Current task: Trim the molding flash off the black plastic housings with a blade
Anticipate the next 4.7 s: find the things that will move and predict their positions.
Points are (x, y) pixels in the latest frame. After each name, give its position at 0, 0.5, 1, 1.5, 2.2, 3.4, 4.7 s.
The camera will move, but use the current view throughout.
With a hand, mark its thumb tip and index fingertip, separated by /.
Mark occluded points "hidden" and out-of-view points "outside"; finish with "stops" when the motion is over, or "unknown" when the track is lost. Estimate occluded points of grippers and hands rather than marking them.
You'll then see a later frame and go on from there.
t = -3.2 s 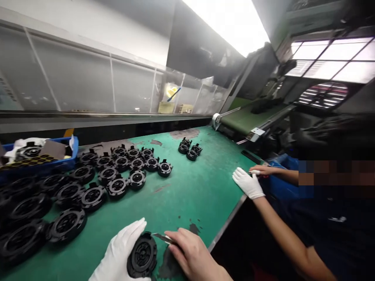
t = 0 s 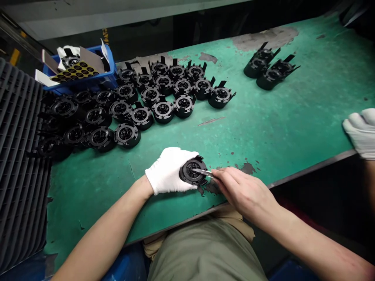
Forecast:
right hand: (216, 181)/(213, 176) (218, 172)/(214, 167) (219, 169)/(213, 167) (219, 169)/(214, 166) (223, 168)/(213, 168) (219, 174)/(215, 169) (220, 171)/(215, 172)

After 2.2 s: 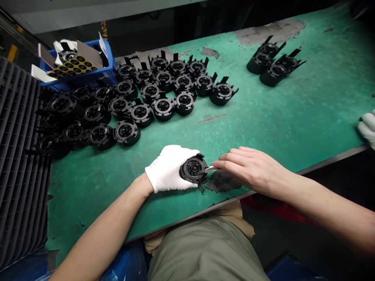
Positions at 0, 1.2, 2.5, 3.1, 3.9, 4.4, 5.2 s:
right hand: (225, 167)/(214, 166) (220, 172)/(216, 167) (222, 169)/(216, 171) (216, 169)/(213, 171) (214, 169)/(212, 170) (214, 169)/(212, 170) (214, 163)/(212, 164)

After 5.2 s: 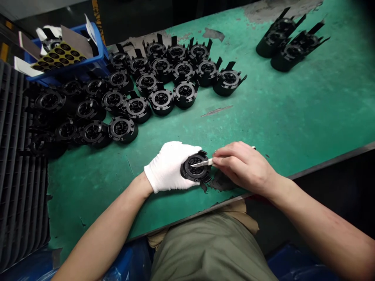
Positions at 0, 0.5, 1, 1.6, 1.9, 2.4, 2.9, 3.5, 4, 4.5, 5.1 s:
round black plastic housing: (196, 168) (195, 168) (192, 154) (192, 156) (193, 157) (193, 158) (194, 157) (193, 157) (194, 157) (196, 160) (197, 162)
metal trimming blade: (207, 162) (208, 155) (217, 175) (205, 160) (205, 161) (206, 163) (201, 180) (199, 167) (204, 173) (209, 160) (231, 149)
left hand: (203, 177)/(197, 166) (204, 181)/(200, 160) (202, 176)/(181, 157) (200, 171)/(191, 141) (200, 169)/(197, 154) (200, 167)/(198, 156) (203, 166)/(195, 156) (203, 165)/(195, 145) (202, 166)/(196, 151) (203, 164)/(201, 158) (202, 174)/(203, 145)
right hand: (217, 161)/(216, 162) (221, 157)/(215, 157) (220, 179)/(214, 171) (212, 168)/(204, 160) (213, 171)/(205, 163) (216, 173)/(206, 165) (210, 181)/(198, 178) (209, 170)/(195, 156) (206, 177)/(200, 167) (210, 166)/(225, 171) (216, 155)/(216, 148)

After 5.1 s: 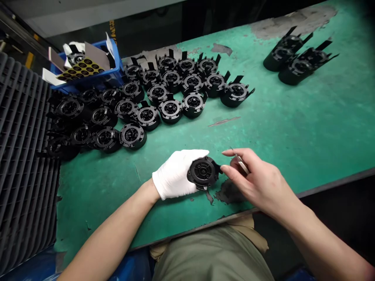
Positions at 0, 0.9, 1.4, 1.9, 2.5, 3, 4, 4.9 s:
round black plastic housing: (203, 172) (202, 175) (203, 178) (203, 179) (203, 179) (204, 179) (208, 179) (208, 179)
metal trimming blade: (240, 162) (224, 173) (221, 180) (220, 178) (220, 180) (224, 181) (218, 175) (218, 176)
left hand: (208, 184)/(211, 156) (211, 189)/(205, 151) (211, 208)/(197, 171) (211, 205)/(197, 172) (214, 205)/(202, 171) (214, 209)/(206, 164) (213, 206)/(193, 178) (213, 206)/(193, 178)
right hand: (224, 167)/(224, 159) (232, 182)/(224, 168) (231, 189)/(224, 177) (228, 187)/(223, 174) (229, 189)/(226, 178) (231, 192)/(226, 179) (231, 189)/(220, 171) (231, 190)/(221, 172)

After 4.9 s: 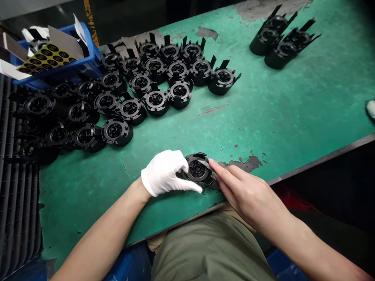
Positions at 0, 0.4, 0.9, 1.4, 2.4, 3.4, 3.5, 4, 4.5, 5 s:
left hand: (203, 195)/(184, 170) (203, 194)/(184, 170) (203, 192)/(183, 170) (203, 192)/(183, 170) (202, 189)/(182, 171) (203, 187)/(182, 171) (203, 188)/(182, 170) stops
right hand: (221, 178)/(211, 161) (225, 178)/(210, 161) (233, 179)/(212, 162) (234, 178)/(212, 162) (239, 164)/(210, 157) (231, 152)/(207, 153) (233, 156)/(209, 155) (222, 179)/(209, 163) (222, 180)/(208, 162) (229, 181)/(210, 163)

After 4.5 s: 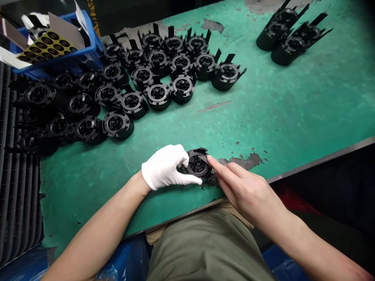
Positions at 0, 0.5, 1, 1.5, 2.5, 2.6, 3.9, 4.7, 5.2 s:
metal trimming blade: (207, 162) (207, 162) (207, 162) (206, 162) (216, 159) (219, 158) (201, 152) stops
left hand: (203, 186)/(182, 165) (203, 186)/(182, 165) (203, 186)/(183, 166) (202, 185)/(183, 165) (198, 169)/(186, 159) (195, 162)/(187, 152) (195, 182)/(199, 144) (195, 182)/(200, 146) (196, 182)/(201, 148)
right hand: (222, 176)/(209, 158) (229, 177)/(211, 159) (236, 180)/(211, 158) (239, 178)/(211, 158) (227, 168)/(220, 156) (229, 167)/(222, 155) (213, 152)/(208, 151) stops

